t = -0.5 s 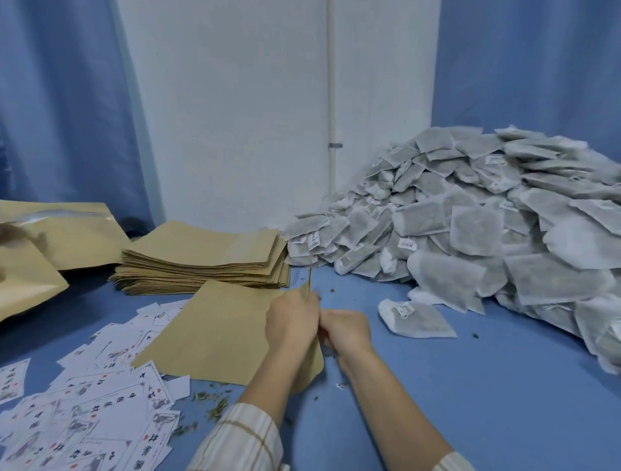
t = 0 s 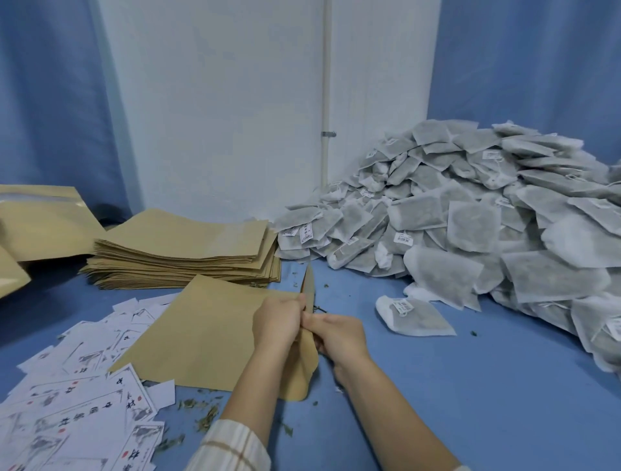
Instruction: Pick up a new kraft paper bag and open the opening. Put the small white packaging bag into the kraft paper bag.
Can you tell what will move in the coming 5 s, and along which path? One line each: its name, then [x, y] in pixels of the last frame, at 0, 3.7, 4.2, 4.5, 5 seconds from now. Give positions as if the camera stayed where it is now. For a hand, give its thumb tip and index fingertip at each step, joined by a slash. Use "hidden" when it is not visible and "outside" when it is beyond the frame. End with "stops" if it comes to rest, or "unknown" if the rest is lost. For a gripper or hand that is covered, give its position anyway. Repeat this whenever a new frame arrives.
kraft paper pouch: [215, 337] [261, 327] [268, 327] [277, 321] [276, 334]
white sachet with tag: [413, 317] [413, 317] [415, 313] [404, 300] hidden
left hand: [301, 295]/[302, 312] [349, 278]/[342, 271] [353, 303]/[341, 274] [363, 297]/[354, 269] [367, 290]/[353, 268]

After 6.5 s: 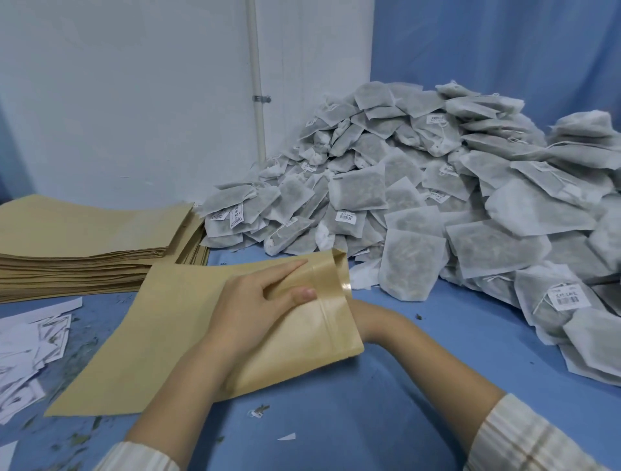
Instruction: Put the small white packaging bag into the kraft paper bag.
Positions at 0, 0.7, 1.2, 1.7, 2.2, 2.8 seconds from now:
kraft paper pouch: [209, 330] [173, 349] [172, 343] [203, 338] [200, 341] [191, 342]
square white sachet: [411, 263] [350, 257] [336, 279] hidden hidden hidden
white sachet: [415, 219] [415, 219] [415, 219] [415, 219] [415, 219] [373, 240]
left hand: [318, 293]/[313, 256] [290, 275]/[277, 251] [288, 278]/[277, 245] [315, 286]/[309, 250] [317, 287]/[308, 254] [310, 287]/[299, 254]
right hand: [322, 331]/[325, 328] [344, 274]/[354, 254] [336, 293]/[320, 267] [312, 310]/[303, 305] [327, 282]/[318, 271] [391, 257]/[379, 251]

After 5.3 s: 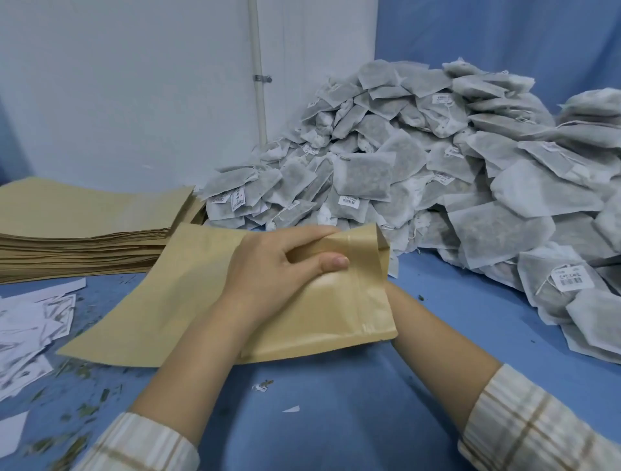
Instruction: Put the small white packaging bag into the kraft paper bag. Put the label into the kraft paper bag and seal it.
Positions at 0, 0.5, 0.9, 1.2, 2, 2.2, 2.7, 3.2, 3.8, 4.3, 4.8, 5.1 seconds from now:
kraft paper pouch: [238, 296] outside outside outside outside outside outside outside outside outside outside [23, 231]
white printed label: hidden hidden hidden hidden hidden hidden [49, 334] [67, 297] hidden hidden hidden [130, 235]
left hand: [357, 265]/[346, 230] [108, 286]/[106, 226] outside outside outside outside outside outside outside outside outside outside

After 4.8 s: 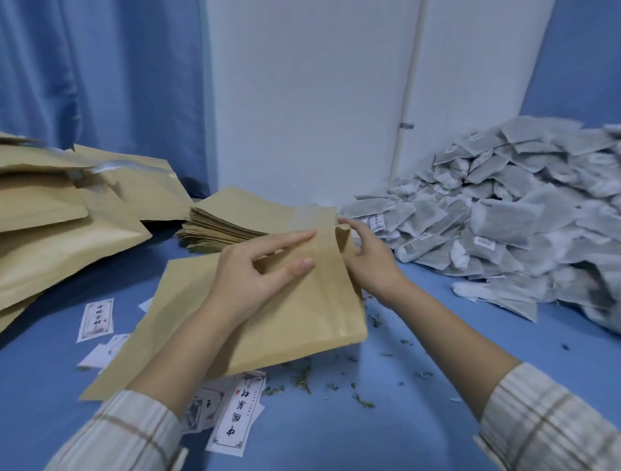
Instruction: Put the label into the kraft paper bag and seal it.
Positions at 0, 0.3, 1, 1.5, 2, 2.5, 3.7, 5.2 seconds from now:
kraft paper pouch: [243, 311] [330, 233] [385, 216] [398, 255] [414, 264] [387, 263] [365, 281] [313, 204]
left hand: [319, 263]/[315, 231] [375, 194]/[364, 150] [366, 95]/[360, 103] [348, 130]/[352, 134] [383, 128]/[386, 151] [343, 127]/[351, 141] [319, 154]/[319, 170] [312, 193]/[308, 193]
right hand: [331, 248]/[334, 219] [399, 209]/[405, 184] [468, 95]/[457, 105] [473, 135]/[479, 133] [384, 99]/[402, 137] [410, 95]/[423, 135] [414, 131]/[441, 174] [388, 224]/[382, 207]

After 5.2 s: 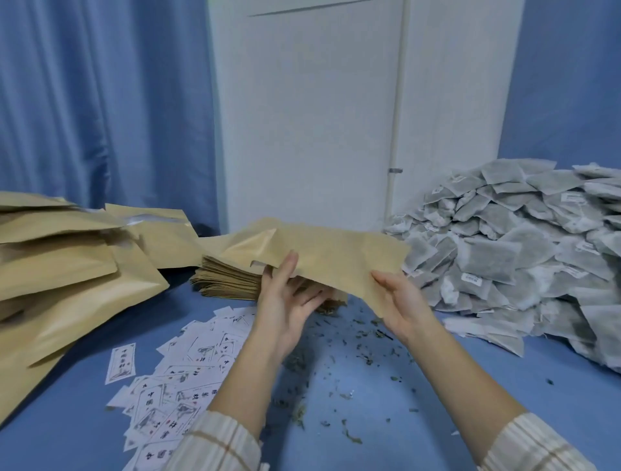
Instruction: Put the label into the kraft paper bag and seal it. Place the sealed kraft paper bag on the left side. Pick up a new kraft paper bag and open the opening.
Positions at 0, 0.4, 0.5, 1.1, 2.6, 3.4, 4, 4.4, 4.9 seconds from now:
kraft paper pouch: [306, 254] [177, 178] [127, 167] [218, 245] stops
kraft paper pouch: [255, 238] [255, 238] [255, 238] [266, 256] [320, 319] [324, 332] [333, 328] stops
left hand: [297, 255]/[298, 249] [176, 203]/[198, 196] [141, 208]/[172, 210] [203, 266]/[208, 279] [411, 363]/[376, 313] [405, 343]/[399, 351] [411, 343]/[404, 334] [397, 338]/[398, 332] [397, 330]/[395, 343]
right hand: [368, 272]/[364, 256] [235, 208]/[239, 201] [180, 178]/[171, 196] [242, 280]/[265, 252] [384, 324]/[377, 327] [392, 342]/[396, 346] [397, 330]/[392, 335] [399, 329]/[384, 329] [408, 329]/[402, 342]

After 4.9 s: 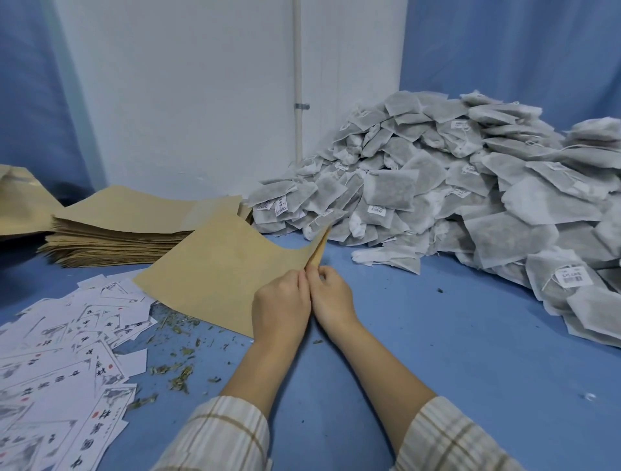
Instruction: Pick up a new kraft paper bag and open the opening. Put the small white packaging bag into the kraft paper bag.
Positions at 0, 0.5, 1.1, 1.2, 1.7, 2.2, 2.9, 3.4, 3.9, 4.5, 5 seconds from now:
kraft paper pouch: [223, 274] [226, 278] [224, 281] [224, 284] [227, 289] [228, 291] [224, 284] [230, 287] [221, 313] [236, 300] [239, 295]
left hand: [297, 264]/[298, 279] [272, 277]/[274, 304] [312, 268]/[305, 280] [310, 277]/[308, 294] [318, 283]/[316, 308] [307, 280]/[305, 300] [331, 252]/[323, 260] [350, 250]/[327, 231] [328, 250]/[327, 239] [334, 242]/[329, 236] [334, 232]/[329, 225]
right hand: [311, 262]/[306, 277] [306, 273]/[297, 283] [312, 271]/[314, 280] [314, 275]/[313, 284] [326, 271]/[329, 288] [335, 277]/[337, 269] unknown

